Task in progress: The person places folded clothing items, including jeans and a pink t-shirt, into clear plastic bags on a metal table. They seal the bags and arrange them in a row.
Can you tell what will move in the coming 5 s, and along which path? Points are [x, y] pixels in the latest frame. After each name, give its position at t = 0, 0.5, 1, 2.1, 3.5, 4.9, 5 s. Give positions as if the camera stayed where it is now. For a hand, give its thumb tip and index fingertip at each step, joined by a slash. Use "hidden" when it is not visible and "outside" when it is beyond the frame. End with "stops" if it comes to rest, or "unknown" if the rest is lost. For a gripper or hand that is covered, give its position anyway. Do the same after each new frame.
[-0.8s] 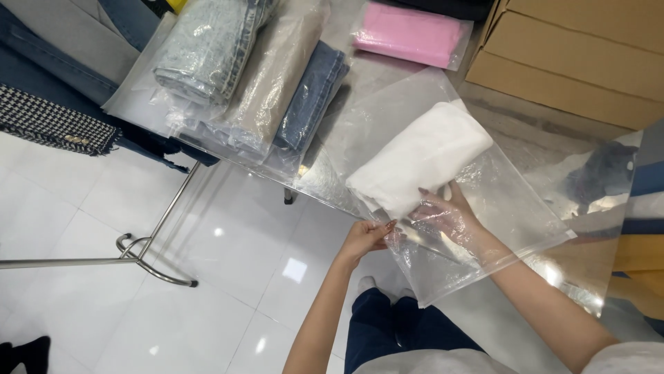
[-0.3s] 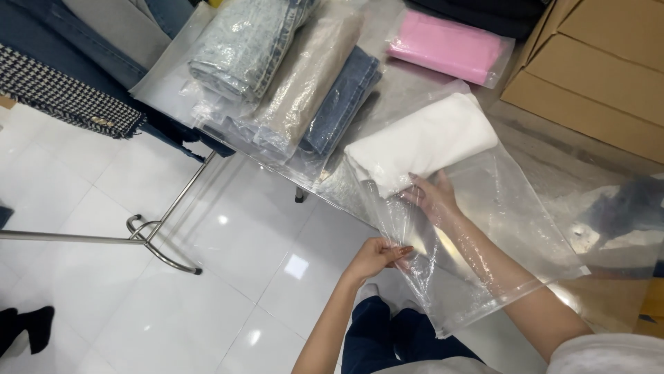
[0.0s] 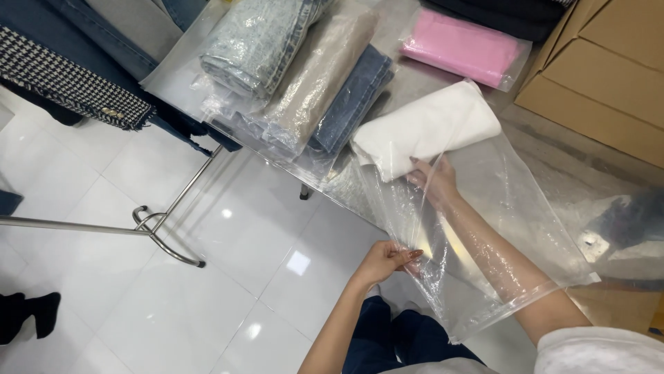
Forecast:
folded white garment: [426, 129] [424, 128] [424, 128] [426, 137] [500, 103] [462, 193] [462, 192]
clear plastic zip bag: [469, 210] [471, 212] [460, 207] [460, 207] [486, 146] [454, 173] [454, 172]
left hand: [417, 254]/[417, 256] [407, 228]/[399, 233] [384, 192]/[388, 187] [378, 194]/[381, 200] [377, 88]/[380, 89] [388, 234]/[384, 236] [370, 216]/[370, 219]
right hand: [411, 160]/[424, 148] [479, 183]/[481, 170] [585, 267]/[563, 257] [516, 160]/[513, 165] [663, 86]/[648, 98] [552, 201]/[548, 216] [559, 194]/[558, 204]

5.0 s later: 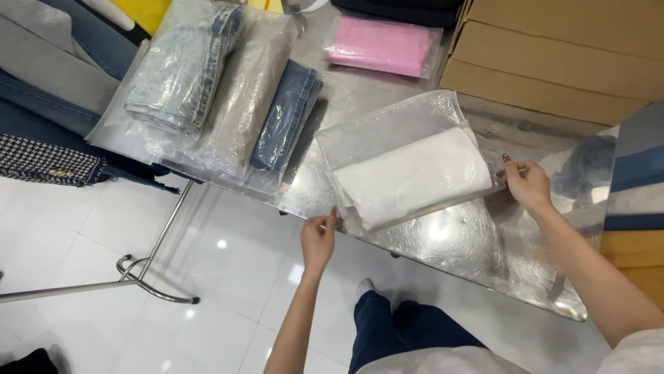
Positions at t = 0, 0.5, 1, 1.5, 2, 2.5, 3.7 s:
clear plastic zip bag: [405, 160] [412, 164] [414, 170] [418, 178] [418, 173] [417, 172] [424, 178]
left hand: [334, 218]/[336, 221] [355, 134]/[351, 131] [368, 133]/[364, 132] [367, 133]/[363, 132] [356, 131]/[353, 131] [371, 122]/[366, 124] [398, 117]/[391, 118]
right hand: [505, 160]/[508, 169] [412, 140]/[407, 138] [380, 166]/[389, 163] [383, 179]/[394, 177] [352, 185]/[354, 179] [374, 165]/[375, 166] [416, 165]/[431, 170]

